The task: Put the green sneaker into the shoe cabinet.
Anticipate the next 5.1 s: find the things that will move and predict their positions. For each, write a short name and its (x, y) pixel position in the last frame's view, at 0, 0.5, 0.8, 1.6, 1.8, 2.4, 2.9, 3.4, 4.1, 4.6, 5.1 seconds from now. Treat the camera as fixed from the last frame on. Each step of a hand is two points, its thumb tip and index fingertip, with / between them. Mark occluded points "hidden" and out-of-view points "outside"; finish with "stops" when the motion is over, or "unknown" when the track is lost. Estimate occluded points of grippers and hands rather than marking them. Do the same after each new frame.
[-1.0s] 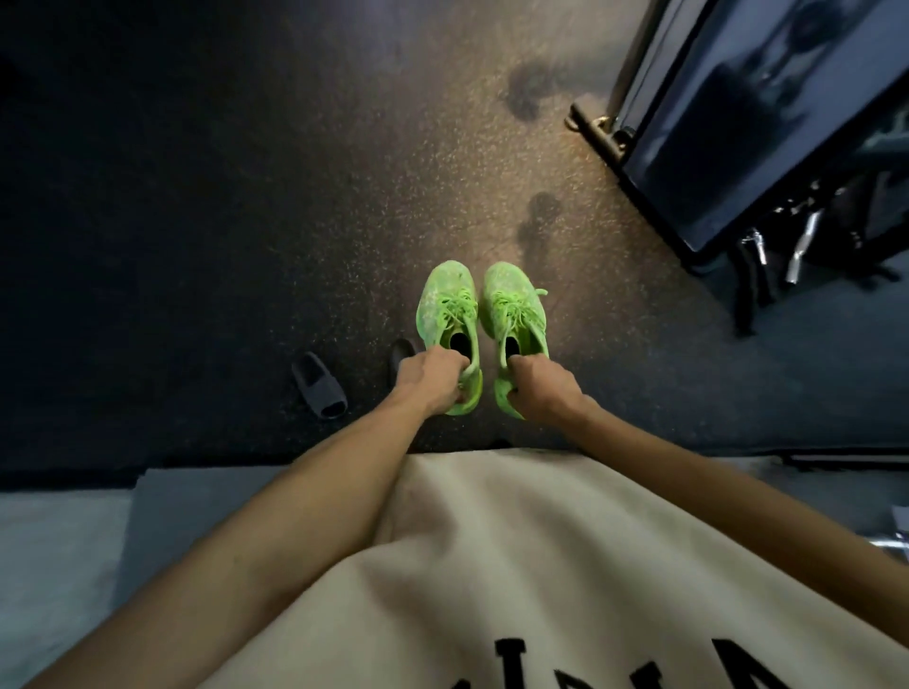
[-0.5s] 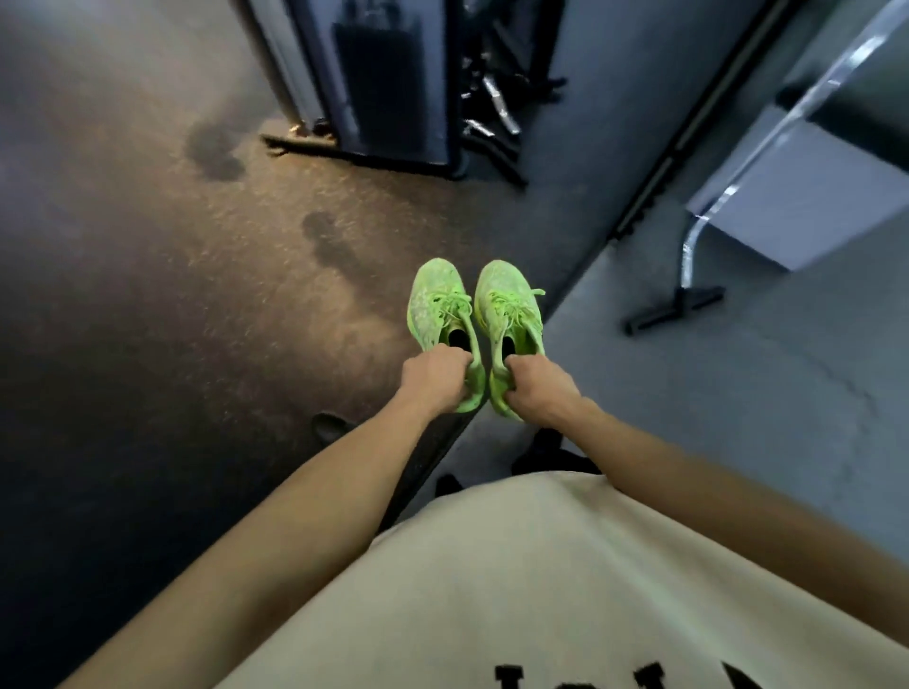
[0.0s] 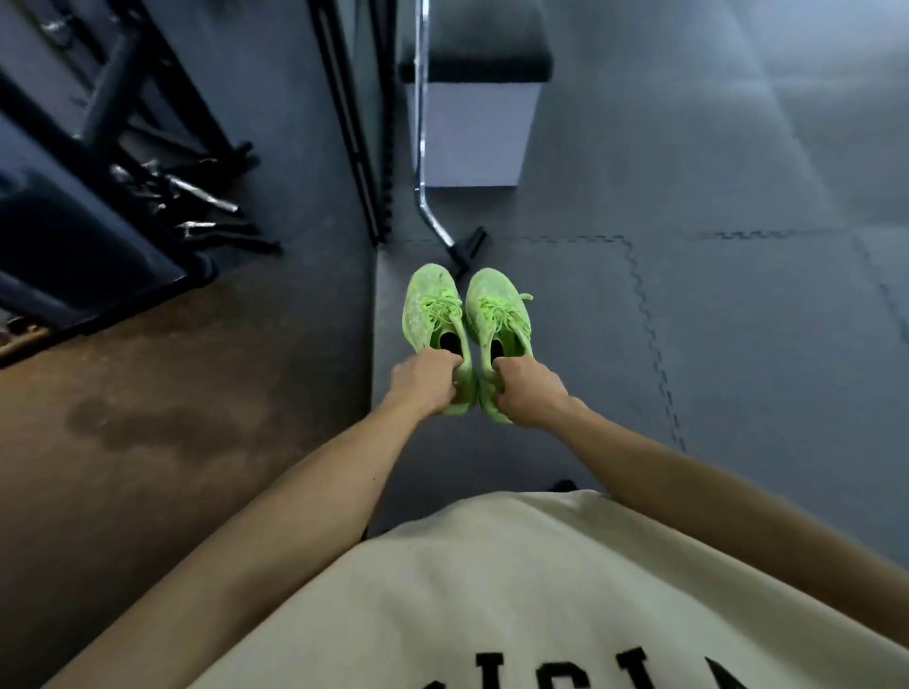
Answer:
neon green sneaker: (438, 330) (708, 261) (748, 212) (822, 28) outside outside outside outside outside outside outside
neon green sneaker: (498, 332) (764, 276) (798, 228) (860, 40) (876, 1) outside outside outside outside outside outside
left hand: (445, 383)/(452, 385) (691, 312)/(696, 309) (719, 266)/(724, 256) (795, 82)/(800, 68) (820, 41)/(824, 34) outside outside outside outside outside outside
right hand: (507, 392)/(506, 387) (750, 326)/(747, 323) (775, 275)/(779, 271) (835, 80)/(843, 75) (854, 39)/(861, 36) outside outside outside outside outside outside

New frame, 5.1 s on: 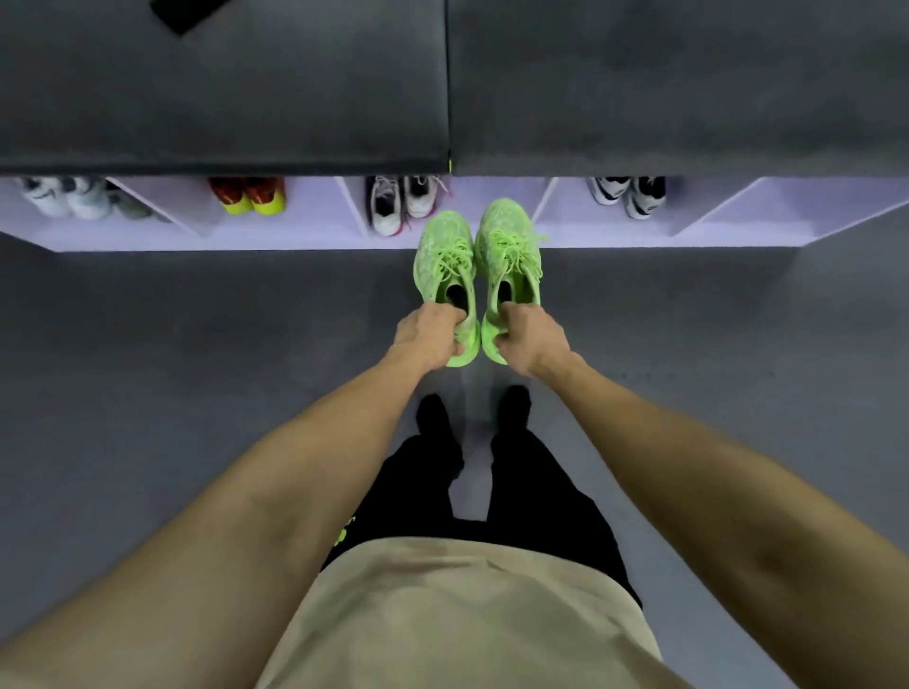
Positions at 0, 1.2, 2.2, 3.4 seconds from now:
neon green sneaker: (446, 281) (468, 209) (464, 179) (460, 185)
neon green sneaker: (510, 273) (500, 208) (496, 181) (486, 194)
left hand: (455, 344)/(449, 338) (472, 242)/(470, 232) (466, 203)/(468, 188) (384, 216)/(380, 203)
right hand: (508, 336)/(508, 332) (492, 236)/(494, 225) (482, 205)/(483, 195) (427, 202)/(421, 188)

